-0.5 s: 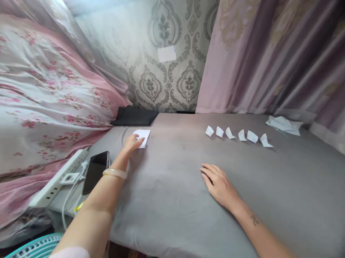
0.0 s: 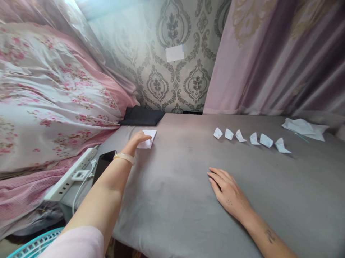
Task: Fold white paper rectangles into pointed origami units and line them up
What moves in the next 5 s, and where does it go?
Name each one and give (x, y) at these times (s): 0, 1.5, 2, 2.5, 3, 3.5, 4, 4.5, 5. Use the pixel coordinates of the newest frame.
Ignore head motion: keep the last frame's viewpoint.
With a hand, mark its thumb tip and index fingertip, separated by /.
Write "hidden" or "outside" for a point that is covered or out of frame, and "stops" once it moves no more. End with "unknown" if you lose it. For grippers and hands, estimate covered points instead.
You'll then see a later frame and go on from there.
white paper sheet: (148, 139) (150, 139) (149, 135) (171, 142) (208, 155) (214, 166) (215, 165) (211, 172) (211, 172)
left hand: (150, 138)/(145, 139) (154, 141)/(153, 139) (150, 138)/(148, 134) unknown
right hand: (212, 180)/(207, 174) (212, 180)/(207, 174) (212, 180)/(206, 174) (213, 179)/(206, 174) (228, 167)/(215, 167) (225, 170)/(221, 172) (224, 170)/(221, 172) (224, 173)/(222, 165) (224, 182)/(218, 173)

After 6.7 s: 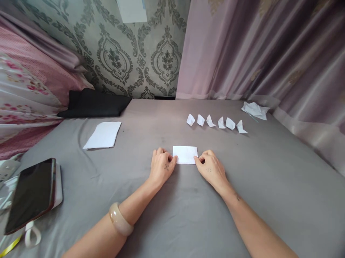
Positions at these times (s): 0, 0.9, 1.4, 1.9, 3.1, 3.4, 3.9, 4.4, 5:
left hand: (175, 157)/(173, 163) (175, 163)/(183, 152) (164, 164)/(177, 157) (188, 178)/(187, 162) (183, 151)/(180, 152) (181, 151)/(179, 153) (177, 162)/(188, 155) (182, 165)/(187, 162) (183, 163)/(182, 169)
right hand: (196, 157)/(200, 166) (193, 162)/(182, 151) (200, 162)/(190, 150) (199, 162)/(189, 150) (194, 153)/(190, 155) (191, 158)/(191, 162) (196, 155)/(198, 150) (187, 172)/(186, 160) (194, 164)/(193, 168)

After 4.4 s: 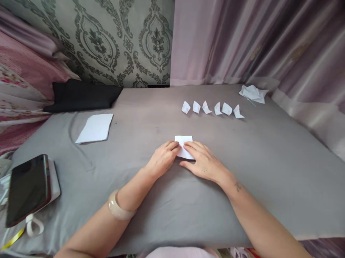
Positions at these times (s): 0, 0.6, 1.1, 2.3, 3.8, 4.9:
left hand: (177, 152)/(182, 150) (179, 151)/(178, 156) (177, 145)/(174, 156) (176, 145)/(174, 154) (175, 146)/(180, 145) (176, 145)/(180, 146)
right hand: (183, 159)/(181, 147) (189, 151)/(188, 155) (190, 145)/(195, 153) (190, 144)/(194, 152) (188, 147)/(182, 148) (178, 165)/(175, 153)

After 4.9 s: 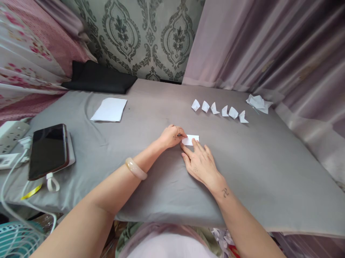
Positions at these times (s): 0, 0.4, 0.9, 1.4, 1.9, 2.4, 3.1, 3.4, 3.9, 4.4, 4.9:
white paper sheet: (190, 140) (191, 140) (191, 140) (191, 140) (188, 133) (185, 131) (180, 134) stops
left hand: (183, 137)/(187, 139) (184, 141)/(188, 140) (182, 142)/(187, 139) (183, 142)/(185, 138) (182, 138)/(183, 138) (173, 138)/(182, 132) (175, 144)/(180, 145) (178, 142)/(179, 145) (177, 139)/(178, 141) stops
right hand: (185, 153)/(182, 143) (189, 154)/(188, 141) (188, 153)/(190, 142) (201, 149)/(201, 145) (195, 138)/(197, 126) (194, 138)/(186, 137) (192, 143)/(185, 141) (189, 139)/(185, 141) (189, 136)/(188, 139) (189, 138)/(189, 141) (188, 135)/(189, 139)

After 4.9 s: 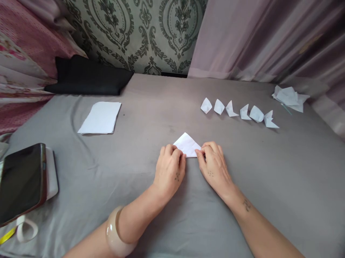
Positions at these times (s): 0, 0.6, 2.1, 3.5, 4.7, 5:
left hand: (184, 155)/(184, 158) (184, 156)/(182, 159) (183, 155)/(182, 158) (182, 155)/(187, 146) (177, 151)/(176, 149) (182, 154)/(183, 148)
right hand: (197, 151)/(199, 155) (198, 151)/(199, 155) (198, 150)/(198, 155) (186, 168)/(188, 155) (196, 159)/(190, 156) (204, 155)/(194, 154)

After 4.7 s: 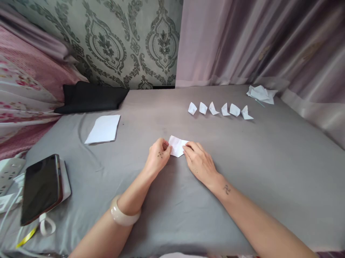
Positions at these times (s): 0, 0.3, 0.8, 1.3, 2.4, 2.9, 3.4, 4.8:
white paper sheet: (178, 146) (181, 144) (181, 145) (184, 144) (184, 142) stops
left hand: (171, 147)/(170, 146) (175, 149)/(176, 144) (176, 161)/(182, 152) (184, 154)/(187, 154) (183, 146)/(182, 150) (182, 145)/(179, 149) (180, 145)/(179, 147) (178, 143)/(178, 147)
right hand: (186, 152)/(182, 150) (193, 148)/(185, 148) (199, 153)/(184, 148) (199, 154)/(187, 154) (205, 153)/(187, 152) (201, 152)/(187, 153) (201, 153)/(187, 153) (198, 153)/(182, 151)

